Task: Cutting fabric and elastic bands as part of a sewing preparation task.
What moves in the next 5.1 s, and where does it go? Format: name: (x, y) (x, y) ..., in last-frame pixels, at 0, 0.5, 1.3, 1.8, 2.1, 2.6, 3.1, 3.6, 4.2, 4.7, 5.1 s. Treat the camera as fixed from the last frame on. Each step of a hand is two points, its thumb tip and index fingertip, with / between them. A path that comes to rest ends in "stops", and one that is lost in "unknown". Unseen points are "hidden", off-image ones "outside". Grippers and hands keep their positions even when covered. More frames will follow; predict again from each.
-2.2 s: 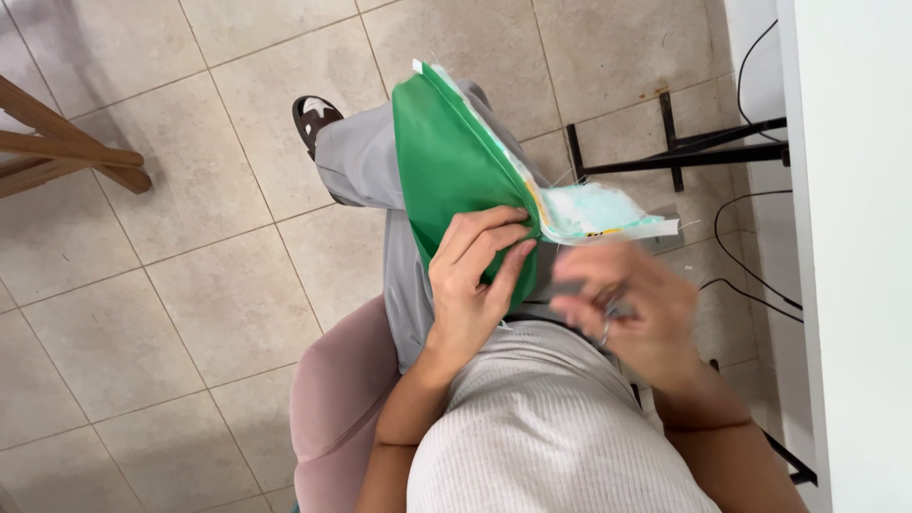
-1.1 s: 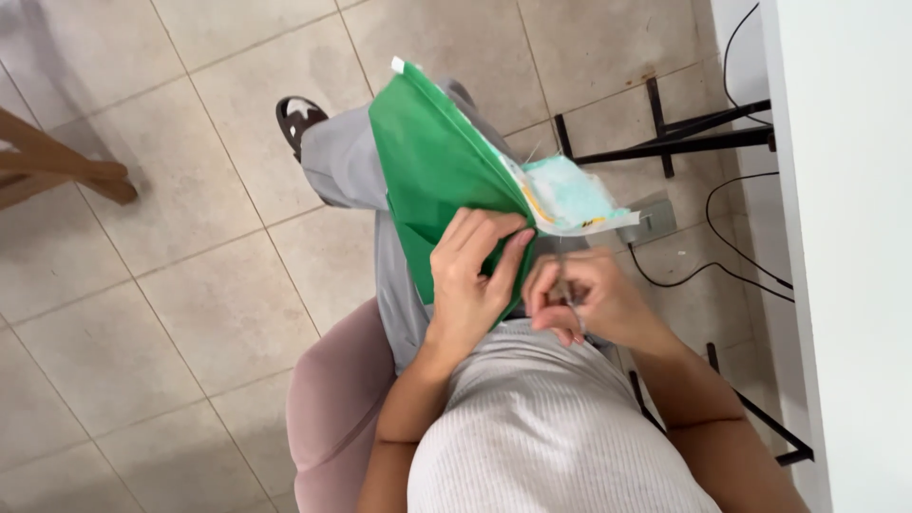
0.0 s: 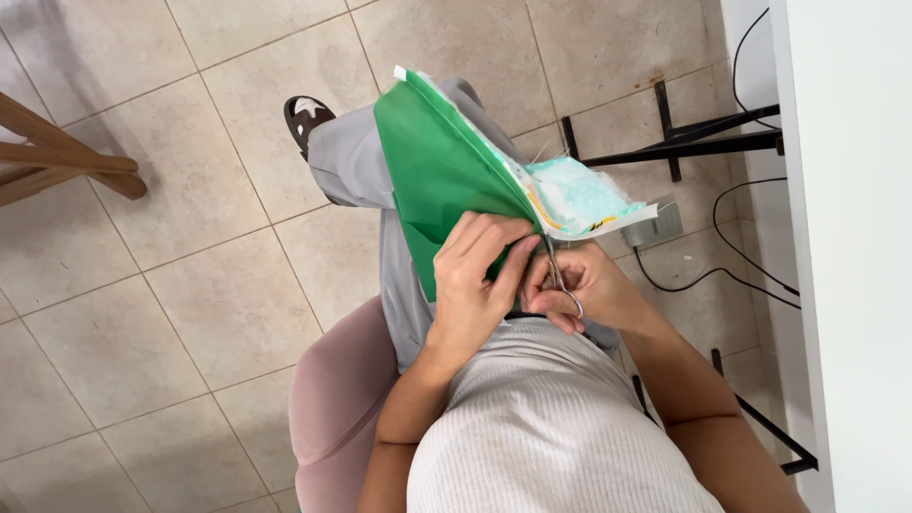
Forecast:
green and mint patterned sewn fabric: (487, 180) (487, 186) (487, 186) (485, 186) (482, 193) (469, 200) (477, 197) (480, 200) (484, 196) (484, 196) (476, 195)
small metal scissors: (557, 274) (559, 268) (559, 269) (614, 268) (599, 245) (578, 257) (543, 281) (545, 277) (553, 281) (554, 292) (580, 252)
left hand: (535, 236)/(537, 233) (539, 239)/(543, 237) (537, 243)/(539, 239) (531, 243)/(533, 242) (495, 240)/(500, 237) (505, 239)/(506, 237) (510, 236)/(510, 235) (517, 243)/(519, 239) (519, 243)/(522, 242) (518, 245)/(520, 242) (513, 248)/(512, 246)
right hand: (531, 309)/(534, 300) (536, 298)/(541, 292) (540, 303)/(541, 300) (567, 251)/(566, 219) (560, 226)/(555, 223) (545, 226)/(543, 229) (518, 312)/(524, 313) (520, 306)/(524, 308) (526, 304)/(528, 303) (529, 325)/(532, 314) (543, 237)/(536, 232)

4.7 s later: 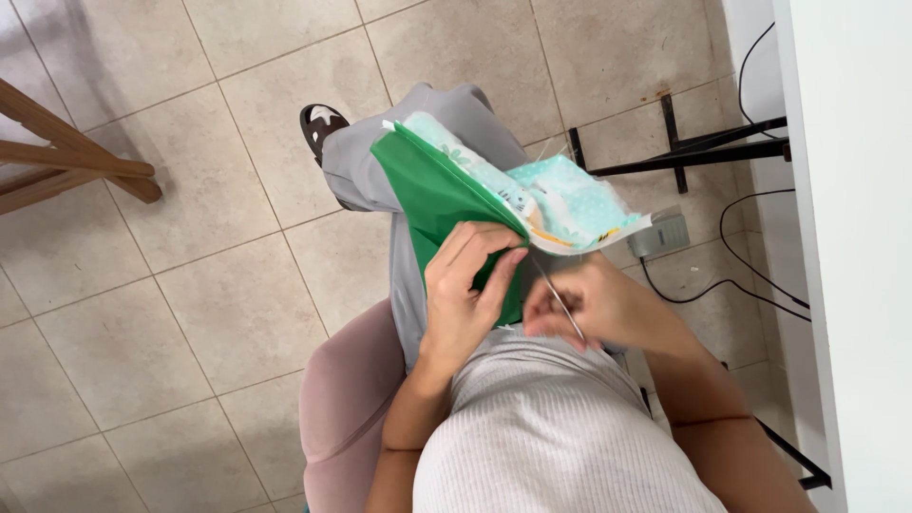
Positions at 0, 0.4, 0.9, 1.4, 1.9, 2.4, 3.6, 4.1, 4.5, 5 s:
green and mint patterned sewn fabric: (489, 201) (481, 200) (479, 206) (484, 205) (490, 204) (492, 207) (480, 210) (485, 220) (497, 221) (500, 221)
small metal scissors: (557, 296) (583, 257) (577, 262) (547, 297) (552, 294) (557, 295) (577, 257) (601, 295) (545, 293) (552, 292)
left hand: (522, 249)/(524, 246) (517, 253)/(517, 250) (514, 254)/(512, 249) (512, 247)/(512, 243) (522, 253)/(522, 248) (523, 257)/(525, 254) (491, 256)/(483, 247) (500, 254)/(504, 247) (503, 255)/(512, 252) (509, 258)/(515, 252)
right hand: (532, 329)/(536, 319) (547, 242)/(540, 236) (538, 244)/(534, 237) (521, 324)/(528, 327) (523, 314)/(529, 316) (531, 323)/(533, 319) (542, 241)/(535, 238) (537, 283)/(544, 285) (522, 328)/(526, 326) (527, 325)/(532, 327)

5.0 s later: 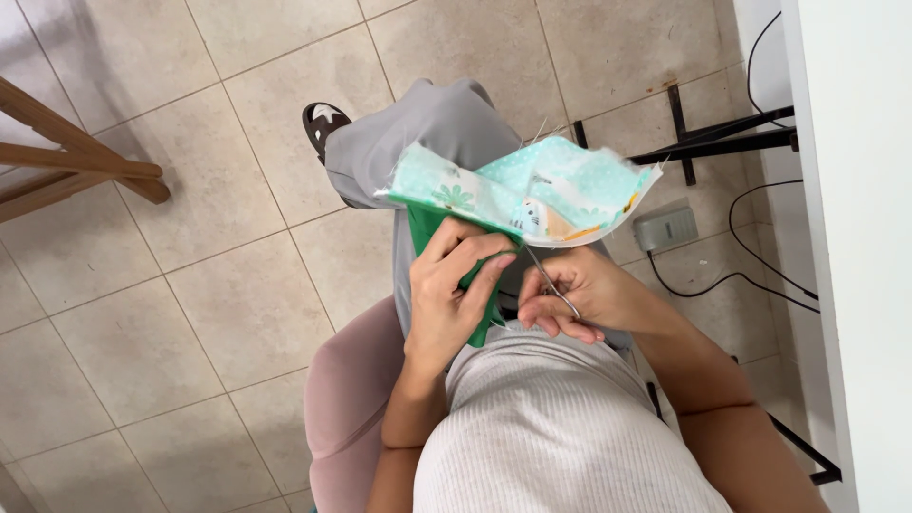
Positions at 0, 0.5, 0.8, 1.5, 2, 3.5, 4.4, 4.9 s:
green and mint patterned sewn fabric: (499, 214) (489, 199) (484, 205) (468, 189) (472, 181) (473, 180) (474, 190) (469, 215)
small metal scissors: (553, 285) (576, 266) (574, 255) (565, 196) (549, 242) (550, 236) (564, 203) (548, 227)
left hand: (508, 251)/(514, 245) (507, 255)/(513, 253) (501, 254)/(492, 240) (514, 192)/(514, 190) (523, 197)/(523, 193) (519, 198)/(521, 198) (512, 206)/(514, 209) (452, 215)/(429, 175)
right hand: (528, 318)/(534, 320) (536, 245)/(531, 238) (538, 238)/(534, 236) (542, 188)/(539, 188) (529, 260)/(528, 273) (528, 255)/(538, 270) (533, 199)/(531, 186) (509, 240)/(509, 238)

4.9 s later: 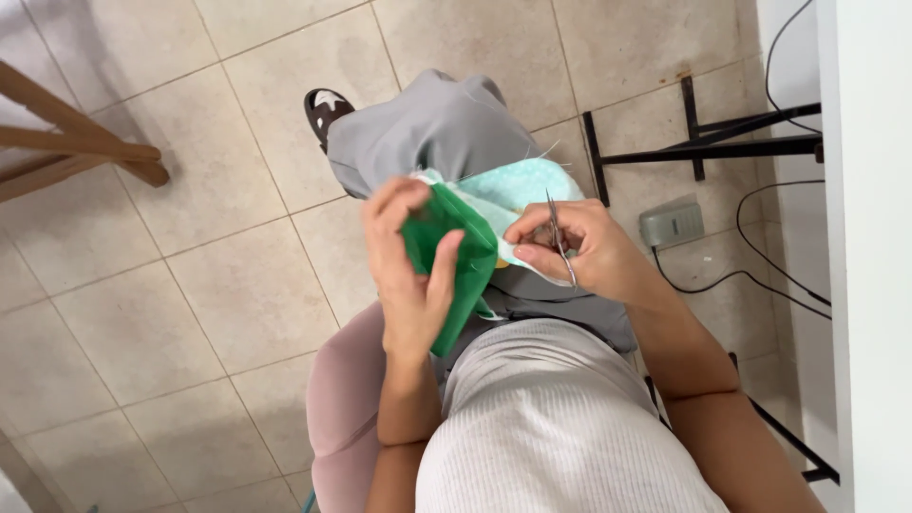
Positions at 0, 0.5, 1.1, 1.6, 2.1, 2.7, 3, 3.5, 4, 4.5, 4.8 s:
green and mint patterned sewn fabric: (477, 228) (490, 223) (472, 209) (482, 202) (480, 202) (483, 202) stops
small metal scissors: (559, 238) (559, 232) (561, 218) (544, 251) (546, 253) (547, 251) (547, 250) (546, 247) (548, 245) (589, 269) (577, 208)
left hand: (460, 233)/(435, 189) (481, 180)/(473, 156) (504, 216)/(504, 220) (514, 203)/(519, 207) (512, 206)/(518, 208) (512, 208)/(518, 210) (516, 208)/(520, 211) (519, 211)/(525, 216) (520, 216)/(527, 220) (512, 215)/(522, 222) (506, 216)/(515, 224)
right hand: (518, 252)/(518, 249) (526, 234)/(524, 227) (528, 219)/(527, 210) (526, 268)/(525, 284) (527, 273)/(525, 286) (528, 273)/(526, 283) (529, 271)/(526, 282) (528, 267)/(526, 282) (531, 262)/(531, 279) (544, 267)/(546, 260) (542, 202)/(543, 197)

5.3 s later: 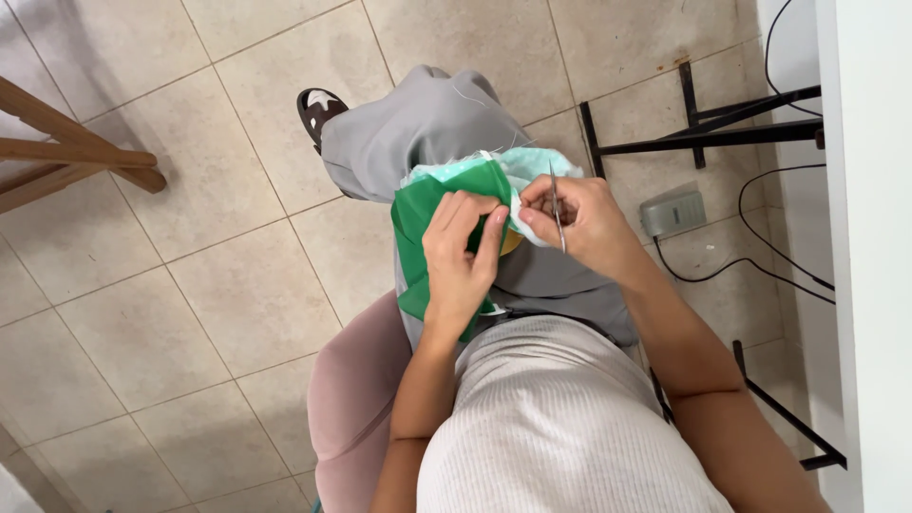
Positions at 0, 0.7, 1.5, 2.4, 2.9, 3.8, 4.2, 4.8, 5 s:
small metal scissors: (557, 211) (540, 254) (537, 244) (543, 244) (569, 209) (597, 227) (546, 262) stops
left hand: (506, 207)/(505, 213) (503, 200)/(509, 216) (511, 209)/(519, 220) (510, 211)/(516, 220) (505, 221)/(510, 230) (502, 202)/(506, 220) (508, 211)/(513, 223) (517, 221)/(523, 230) (519, 223)/(525, 231)
right hand: (525, 213)/(524, 212) (522, 272)/(520, 287) (515, 266)/(516, 276) (522, 270)/(524, 277) (529, 199)/(529, 194) (542, 232)/(545, 229) (520, 285)/(525, 293) stops

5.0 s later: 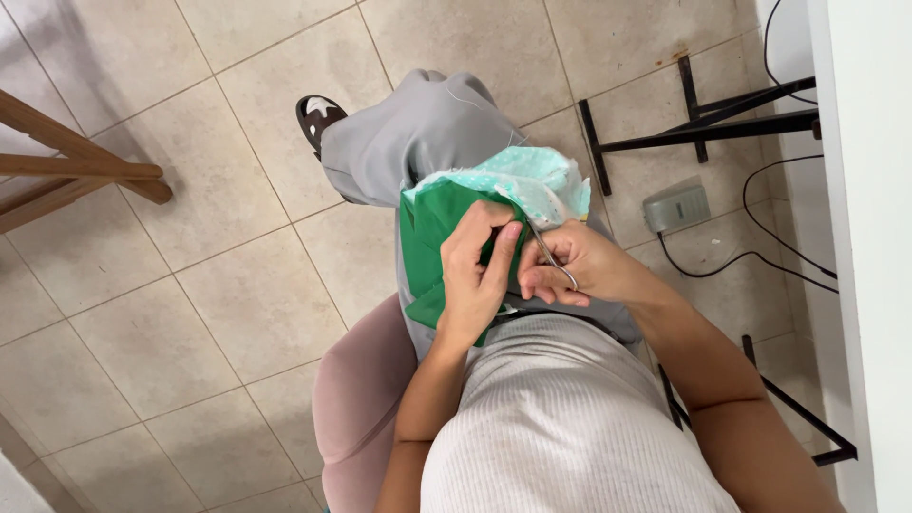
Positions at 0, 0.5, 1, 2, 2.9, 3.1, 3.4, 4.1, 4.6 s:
small metal scissors: (549, 256) (553, 254) (581, 227) (604, 242) (546, 265) (546, 260) stops
left hand: (517, 222)/(523, 230) (521, 227)/(527, 233) (515, 226)/(523, 238) (501, 214)/(506, 243) (515, 219)/(516, 244) (511, 219)/(513, 244) (514, 219)/(515, 244) (524, 224)/(525, 239) (524, 226)/(525, 240)
right hand: (526, 283)/(532, 289) (530, 282)/(533, 287) (529, 216)/(533, 185) (541, 244)/(547, 252) (520, 291)/(523, 288) (522, 289)/(522, 284) stops

